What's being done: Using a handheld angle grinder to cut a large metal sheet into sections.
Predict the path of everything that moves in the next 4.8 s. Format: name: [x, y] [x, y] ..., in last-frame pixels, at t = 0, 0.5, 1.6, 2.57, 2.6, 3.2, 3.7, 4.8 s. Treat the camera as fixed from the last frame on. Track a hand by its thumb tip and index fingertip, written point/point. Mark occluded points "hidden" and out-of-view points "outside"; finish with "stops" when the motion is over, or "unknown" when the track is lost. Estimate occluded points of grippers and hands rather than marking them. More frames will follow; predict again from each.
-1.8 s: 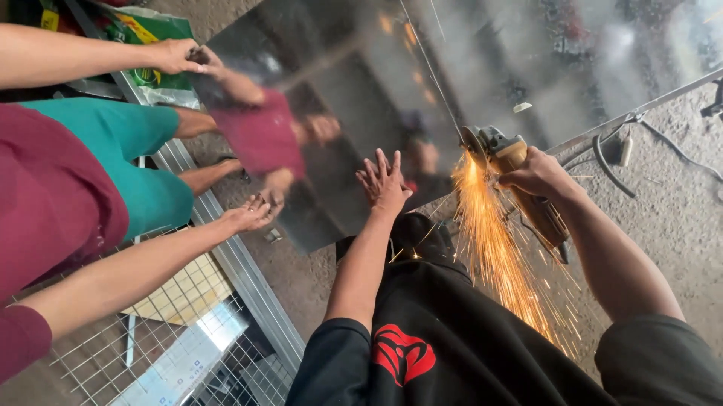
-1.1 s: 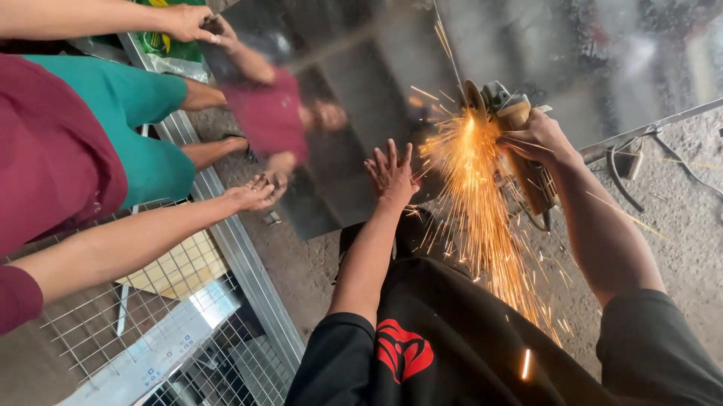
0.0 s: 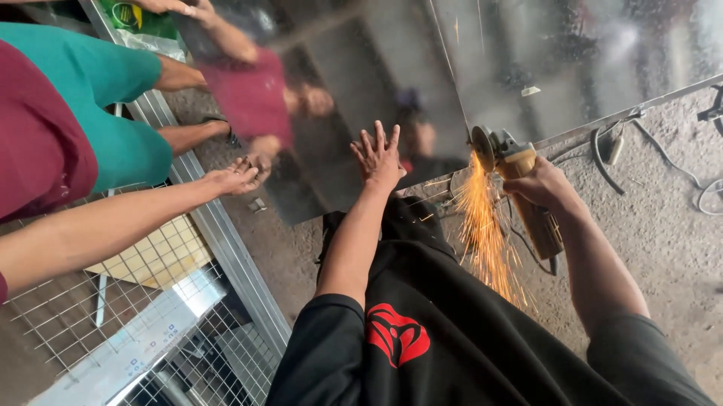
yellow corded angle grinder: [524, 186] [523, 174] [505, 102] [486, 26] [485, 25] [483, 11] [483, 2] outside
left hand: [404, 173]/[396, 127] [404, 173]/[396, 127] [408, 137]/[379, 84] [406, 109]/[393, 39] stops
right hand: [495, 190]/[523, 177] [492, 182]/[521, 165] [476, 110]/[506, 93] [451, 33]/[486, 19] [451, 32]/[487, 18] [451, 12]/[483, 7] [452, 13]/[480, 1] outside

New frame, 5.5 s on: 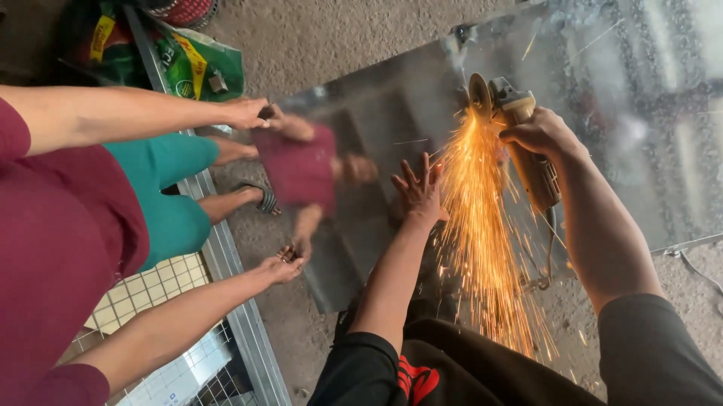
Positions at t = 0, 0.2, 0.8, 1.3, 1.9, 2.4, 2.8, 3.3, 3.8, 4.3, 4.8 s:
yellow corded angle grinder: [525, 135] [526, 134] [522, 127] [520, 122] [519, 115] [517, 105] [513, 102] [512, 93] [511, 83] [509, 74] [506, 66]
right hand: [492, 144]/[517, 134] [489, 138]/[517, 132] [491, 132]/[518, 122] [490, 129]/[515, 117] [492, 121]/[513, 110] [488, 114]/[509, 102] [486, 108]/[508, 97] [483, 101]/[504, 89] [484, 90]/[506, 79] [483, 82]/[504, 71] [481, 77]/[505, 63]

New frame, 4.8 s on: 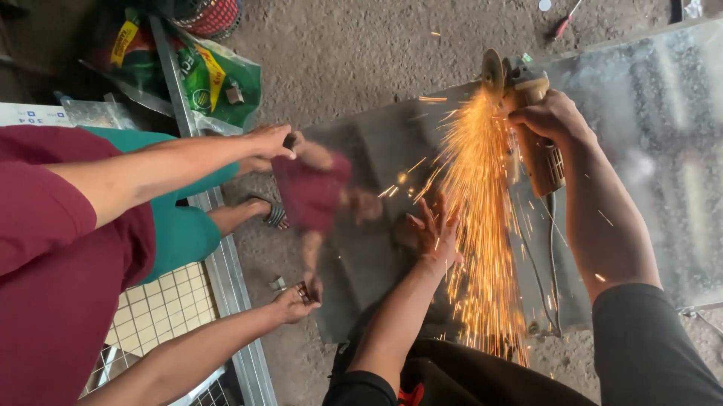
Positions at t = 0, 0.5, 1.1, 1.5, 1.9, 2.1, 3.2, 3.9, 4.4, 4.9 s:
yellow corded angle grinder: [533, 117] [532, 111] [530, 113] [543, 145] [552, 204] [557, 230] [576, 374] [564, 307] [579, 364] [562, 299]
left hand: [461, 262]/[461, 204] [460, 259]/[462, 205] [458, 260]/[459, 206] [461, 260]/[459, 202] [461, 259]/[457, 200] [459, 260]/[456, 199] [455, 303]/[450, 245] stops
right hand: [508, 126]/[532, 112] [505, 119]/[525, 106] [500, 116]/[524, 108] [511, 155]/[531, 150] [522, 211]/[544, 202] [529, 236]/[549, 226] [556, 376]/[571, 361] [538, 306]/[557, 294] [559, 363]/[570, 354] [536, 299]/[555, 291]

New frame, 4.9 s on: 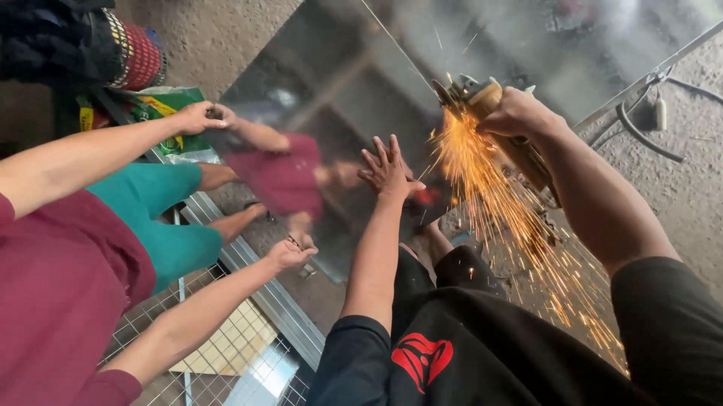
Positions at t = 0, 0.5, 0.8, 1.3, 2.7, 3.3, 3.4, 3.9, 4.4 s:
yellow corded angle grinder: [503, 123] [538, 167] [564, 203] [550, 184] [531, 157] [529, 145] [531, 150] [489, 99] [458, 63]
left hand: [423, 187]/[390, 136] [424, 187]/[392, 135] [424, 186]/[391, 135] [424, 187]/[392, 136] [439, 228]/[416, 191] [440, 216]/[418, 184] [440, 220]/[413, 185] [429, 218]/[407, 184] [421, 206]/[398, 176]
right hand: [476, 134]/[498, 122] [514, 178]/[535, 162] [535, 209]/[559, 193] [528, 198]/[547, 179] [503, 172]/[528, 154] [502, 160]/[524, 142] [503, 165]/[526, 147] [464, 116]/[490, 101] [436, 82]/[459, 63]

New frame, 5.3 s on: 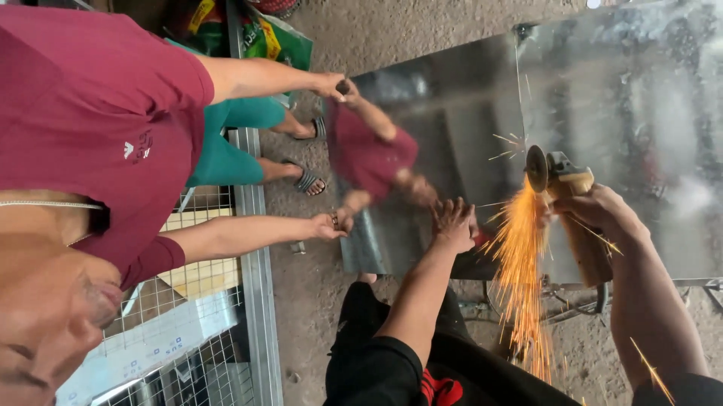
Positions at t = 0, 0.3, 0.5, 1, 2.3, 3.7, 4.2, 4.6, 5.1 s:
yellow corded angle grinder: [576, 210] [572, 176] [571, 163] [571, 182] [569, 142] [561, 75] [555, 55] [560, 74] [559, 60]
right hand: [555, 209]/[570, 203] [553, 177]/[568, 169] [551, 161]/[565, 159] [551, 185]/[568, 181] [541, 147]/[562, 143] [543, 77]/[559, 77] [538, 60]/[552, 54] [542, 77]/[558, 74] [531, 70]/[553, 63]

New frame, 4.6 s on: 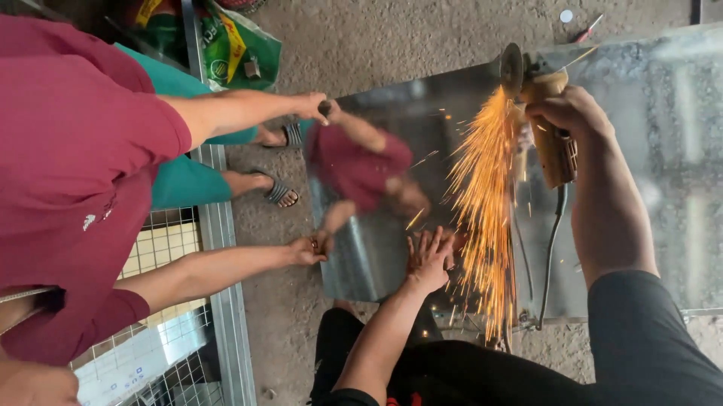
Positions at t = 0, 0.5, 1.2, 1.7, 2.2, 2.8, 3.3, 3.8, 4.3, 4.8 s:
yellow corded angle grinder: [547, 111] [546, 95] [551, 112] [551, 137] [548, 125] [556, 153] [552, 145] [548, 141] [547, 146] [553, 178]
right hand: [528, 114]/[543, 109] [517, 105]/[539, 96] [523, 117]/[544, 111] [526, 140]/[545, 137] [518, 127]/[542, 124] [528, 156]/[553, 153] [524, 150]/[545, 145] [524, 147]/[544, 144] [524, 152]/[543, 144] [527, 180]/[548, 175]

